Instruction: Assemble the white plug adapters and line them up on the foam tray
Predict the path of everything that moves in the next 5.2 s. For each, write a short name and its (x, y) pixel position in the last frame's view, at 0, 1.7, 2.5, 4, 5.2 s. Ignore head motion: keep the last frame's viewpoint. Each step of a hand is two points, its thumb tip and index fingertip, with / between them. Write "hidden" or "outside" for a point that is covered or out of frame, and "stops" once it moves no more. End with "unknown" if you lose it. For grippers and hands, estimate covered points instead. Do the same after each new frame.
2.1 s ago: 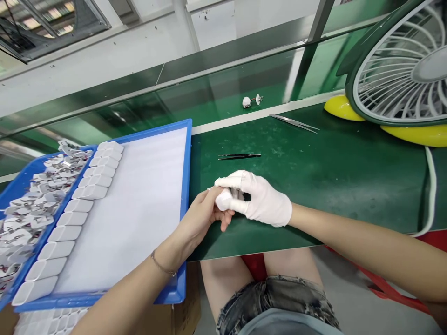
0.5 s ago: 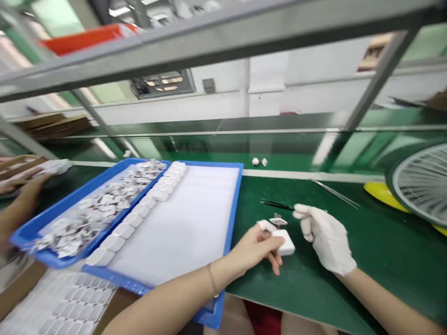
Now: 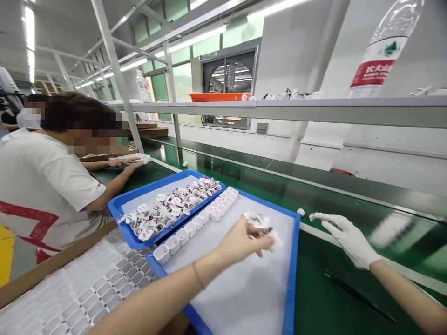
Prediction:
white adapter shell: hidden hidden (355, 293) (353, 302) (383, 302)
circuit board with white plug cap: (304, 213) outside (333, 272) (325, 314) (319, 270)
left hand: (276, 239)/(264, 226) (223, 215)/(219, 215) (366, 308)/(357, 283) (356, 310)/(355, 294) (398, 306)/(371, 287)
right hand: (323, 222)/(316, 216) outside (395, 290)/(385, 268) (378, 319)/(364, 297) (381, 313)/(404, 296)

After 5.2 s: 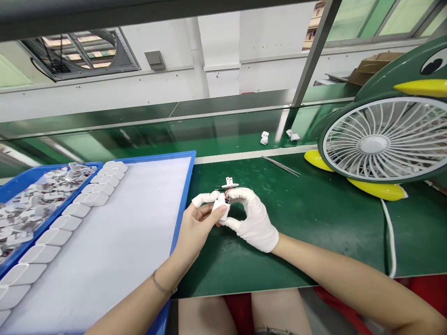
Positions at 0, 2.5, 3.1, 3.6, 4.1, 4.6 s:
white adapter shell: (220, 209) (221, 216) (221, 216) (220, 213) (212, 217) (186, 204)
circuit board with white plug cap: (228, 193) (228, 210) (228, 211) (226, 209) (219, 203) (189, 192)
left hand: (225, 207)/(218, 201) (221, 226)/(226, 206) (222, 228)/(231, 220) (223, 224)/(215, 200) (213, 208)/(211, 211) (184, 193)/(194, 197)
right hand: (221, 217)/(229, 196) (238, 215)/(230, 202) (240, 217)/(231, 205) (238, 215)/(232, 203) (235, 218)/(234, 193) (240, 205)/(240, 186)

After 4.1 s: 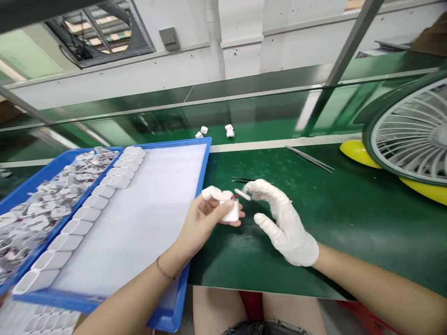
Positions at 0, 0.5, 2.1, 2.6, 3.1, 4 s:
white adapter shell: (230, 210) (202, 194) hidden hidden hidden hidden
circuit board with white plug cap: (238, 196) (205, 180) hidden hidden hidden hidden
circuit board with white plug cap: (229, 131) (229, 131) (229, 131) hidden hidden (304, 155)
left hand: (232, 201)/(228, 204) (200, 182)/(209, 186) (40, 180)/(23, 192) (97, 231)/(103, 227) (81, 226)/(88, 226) (264, 189)/(259, 165)
right hand: (256, 214)/(257, 186) (262, 199)/(261, 178) unknown

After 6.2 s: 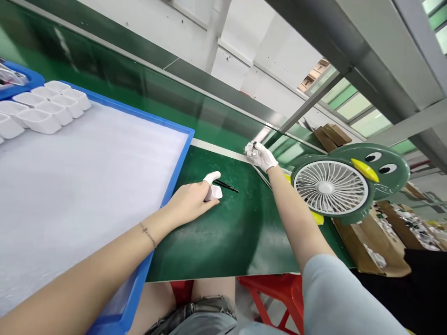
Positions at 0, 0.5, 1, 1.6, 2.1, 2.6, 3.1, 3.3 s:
white adapter shell: (215, 193) (217, 190) (219, 185) (215, 192) (217, 196) (224, 200) (227, 202) (230, 201)
circuit board with white plug cap: hidden (261, 177) (247, 189) (240, 193) (239, 200) (240, 201) (234, 194) (237, 191)
circuit board with white plug cap: hidden (255, 188) (262, 188) (272, 187) stops
left hand: (218, 199)/(218, 179) (220, 199)/(218, 173) (225, 194)/(220, 176) (216, 198)/(219, 185) (218, 203)/(224, 181) (224, 206)/(232, 199) (235, 199)/(224, 194) (234, 201)/(222, 200)

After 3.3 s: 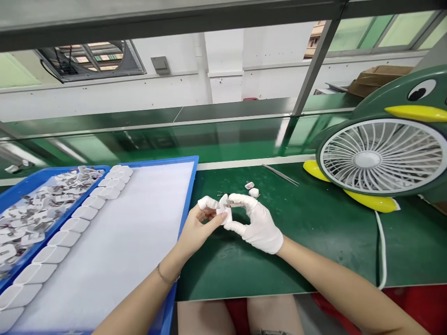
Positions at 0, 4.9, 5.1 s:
left hand: (228, 213)/(220, 215) (90, 191)/(83, 196) (104, 207)/(99, 209)
right hand: (225, 224)/(226, 203) (273, 228)/(275, 207) (248, 175)/(246, 161)

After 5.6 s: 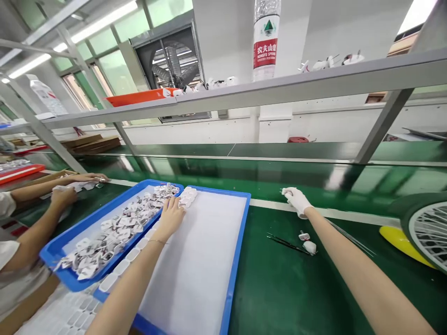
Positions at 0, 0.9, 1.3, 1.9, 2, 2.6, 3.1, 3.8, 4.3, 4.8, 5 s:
white adapter shell: hidden (316, 291) (294, 259) (277, 252) (274, 251) (289, 272) (296, 283) (284, 261) (284, 264) stops
circuit board with white plug cap: (286, 193) (330, 253) (326, 248) (334, 243) (329, 246) (308, 258) (304, 266) (310, 269) stops
left hand: (186, 211)/(185, 213) (310, 302)/(320, 271) (302, 269)/(300, 253) (298, 272)/(285, 250) (294, 267)/(280, 243) (302, 286)/(301, 266) (305, 308)/(314, 283) (292, 271)/(288, 250) (289, 272)/(289, 255) stops
right hand: (285, 187)/(284, 187) (330, 244)/(319, 233) (319, 248)/(318, 227) (332, 243)/(327, 224) (326, 251)/(318, 228) (304, 264)/(297, 243) (305, 268)/(295, 253) (307, 274)/(302, 256) (308, 274)/(301, 256) stops

